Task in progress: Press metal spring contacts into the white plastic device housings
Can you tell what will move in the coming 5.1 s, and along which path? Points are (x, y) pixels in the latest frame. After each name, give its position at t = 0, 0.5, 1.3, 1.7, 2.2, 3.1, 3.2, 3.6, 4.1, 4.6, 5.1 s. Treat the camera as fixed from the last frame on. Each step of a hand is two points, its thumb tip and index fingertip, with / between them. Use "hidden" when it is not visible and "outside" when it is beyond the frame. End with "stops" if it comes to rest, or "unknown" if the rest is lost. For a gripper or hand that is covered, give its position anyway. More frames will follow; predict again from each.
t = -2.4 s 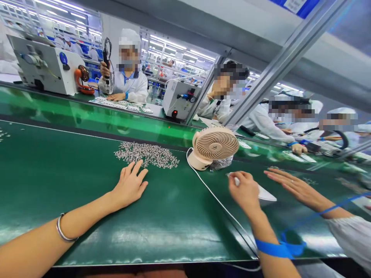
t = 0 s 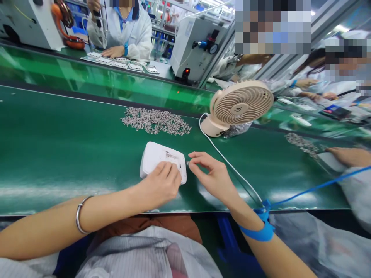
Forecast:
white plastic device housing: (163, 163) (163, 163) (163, 162) (162, 162) (161, 161) (63, 120) stops
white plastic device housing: hidden hidden hidden hidden hidden (280, 155) (280, 155) (280, 155) (255, 158) (253, 155) (255, 146)
left hand: (175, 179)/(176, 170) (176, 183)/(178, 171) (178, 183)/(178, 168) (178, 182)/(178, 169) (173, 176)/(174, 165) (143, 132)/(139, 117) (143, 132)/(140, 118) (143, 136)/(143, 124) (146, 138)/(146, 128) (144, 138)/(145, 130) (145, 141)/(148, 131)
right hand: (193, 163)/(190, 166) (182, 157)/(178, 163) (186, 165)/(177, 162) (185, 164)/(176, 163) (179, 154)/(179, 153) (165, 131)/(162, 130) (165, 131)/(162, 132) (171, 131)/(164, 129) (230, 144)/(223, 144) (240, 155)/(233, 149) (242, 150)/(236, 147)

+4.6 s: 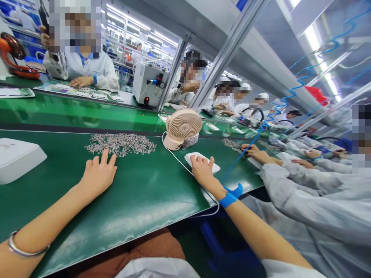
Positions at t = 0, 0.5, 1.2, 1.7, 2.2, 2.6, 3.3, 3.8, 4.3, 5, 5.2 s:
white plastic device housing: (202, 163) (200, 156) (138, 194) (137, 174) (141, 171) (143, 171) (144, 172) (144, 172) (144, 173) (142, 174) (117, 181)
left hand: (114, 165)/(115, 156) (115, 167)/(117, 157) (134, 181)/(136, 166) (150, 198)/(152, 184) (150, 200)/(151, 180) (151, 197)/(152, 180) (160, 187)/(154, 172) (161, 185)/(155, 172) (161, 185)/(156, 172) (161, 186)/(152, 177) (137, 168)/(122, 171)
right hand: (197, 164)/(191, 160) (196, 160)/(192, 159) (156, 193)/(154, 200) (158, 173)/(157, 176) (154, 164)/(151, 166) (155, 164)/(153, 167) (155, 163)/(153, 167) (157, 165)/(154, 167) (158, 168)/(152, 168) (154, 162)/(154, 160) (155, 159)/(156, 161)

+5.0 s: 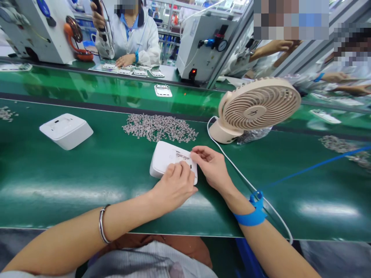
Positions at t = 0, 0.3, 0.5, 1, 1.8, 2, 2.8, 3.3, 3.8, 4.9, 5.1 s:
white plastic device housing: (66, 130) (66, 130) (59, 132) (60, 135) (50, 138) (65, 147) outside stops
white plastic device housing: (173, 162) (147, 164) (146, 166) (146, 167) (122, 162) (122, 162) (56, 146) (72, 138) stops
left hand: (195, 184)/(185, 170) (169, 157)/(152, 156) (101, 127)/(84, 124) (140, 142)/(136, 125) (96, 122)/(79, 124) (105, 129)/(86, 128) (96, 126)/(79, 120) (164, 148)/(161, 139) (164, 154)/(162, 143) (170, 157)/(164, 156) (171, 161)/(165, 155)
right hand: (191, 153)/(191, 150) (193, 150)/(193, 151) (192, 151)/(192, 153) (180, 161)/(180, 162) (181, 161)/(180, 163) (181, 161)/(181, 163) (193, 147)/(192, 148) (191, 134)/(187, 135) (190, 138)/(186, 137) (165, 162)/(160, 146) (165, 167)/(157, 145)

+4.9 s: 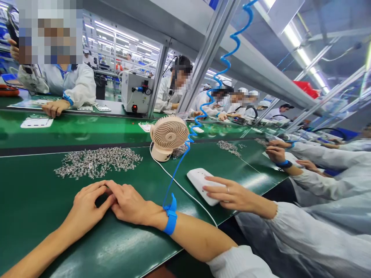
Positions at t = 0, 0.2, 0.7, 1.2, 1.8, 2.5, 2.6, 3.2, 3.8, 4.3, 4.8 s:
white plastic device housing: (204, 185) (204, 185) (204, 185) (204, 185) (204, 185) (193, 186) (192, 187) (107, 235) (104, 226) (88, 228) (97, 220)
left hand: (115, 194)/(113, 193) (117, 198)/(115, 192) (112, 191)/(112, 196) (114, 192)/(114, 196) (114, 193)/(114, 199) (115, 195)/(113, 200) (115, 196)/(113, 200) (114, 192)/(116, 182) (123, 204)/(127, 190) (126, 214)/(111, 205) (134, 229)/(127, 210)
right hand: (114, 200)/(105, 184) (114, 206)/(101, 184) (113, 192)/(112, 195) (115, 193)/(115, 199) (157, 176)/(154, 178) (184, 186)/(183, 188) (185, 186)/(184, 189) (148, 239)/(141, 237) (149, 215)/(148, 223) (141, 198)/(140, 204) (135, 198)/(132, 204)

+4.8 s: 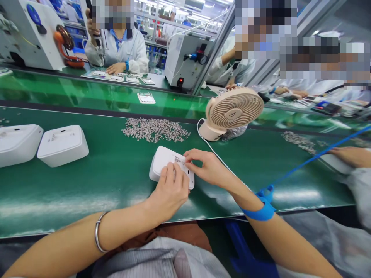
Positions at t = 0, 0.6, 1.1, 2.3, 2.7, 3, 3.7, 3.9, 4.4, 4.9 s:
white plastic device housing: (172, 167) (172, 167) (174, 167) (133, 161) (91, 158) (95, 157) stops
white plastic device housing: (336, 162) (336, 162) (336, 162) (336, 162) (247, 167) (245, 165) (191, 170) (191, 170) (180, 173) (166, 161)
left hand: (188, 184)/(181, 170) (190, 189)/(187, 169) (192, 188)/(188, 170) (154, 160)/(147, 156) (122, 142)/(117, 142) (163, 163)/(158, 153) (179, 177)/(178, 158) (172, 172)/(182, 161) (189, 195)/(194, 186) (183, 188)/(178, 177)
right hand: (189, 162)/(186, 166) (189, 162)/(187, 166) (192, 168)/(184, 165) (204, 152)/(207, 149) (225, 161)/(231, 161) (236, 161)/(238, 160) (189, 139)/(184, 135) (187, 140)/(184, 141) (195, 136)/(190, 137) (196, 136)/(190, 135)

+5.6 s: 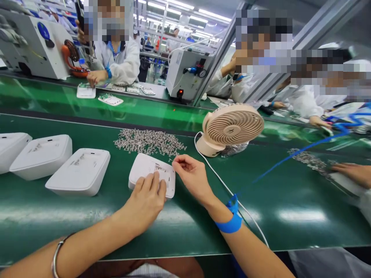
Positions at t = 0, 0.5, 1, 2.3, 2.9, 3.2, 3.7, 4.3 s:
left hand: (162, 192)/(164, 181) (165, 196)/(165, 182) (168, 194)/(168, 179) (168, 194)/(169, 181) (170, 194)/(165, 186) (170, 196)/(165, 187) stops
right hand: (173, 162)/(173, 164) (169, 171)/(167, 175) (172, 170)/(169, 175) (171, 173)/(167, 172) (171, 170)/(167, 173) (169, 171)/(165, 174) stops

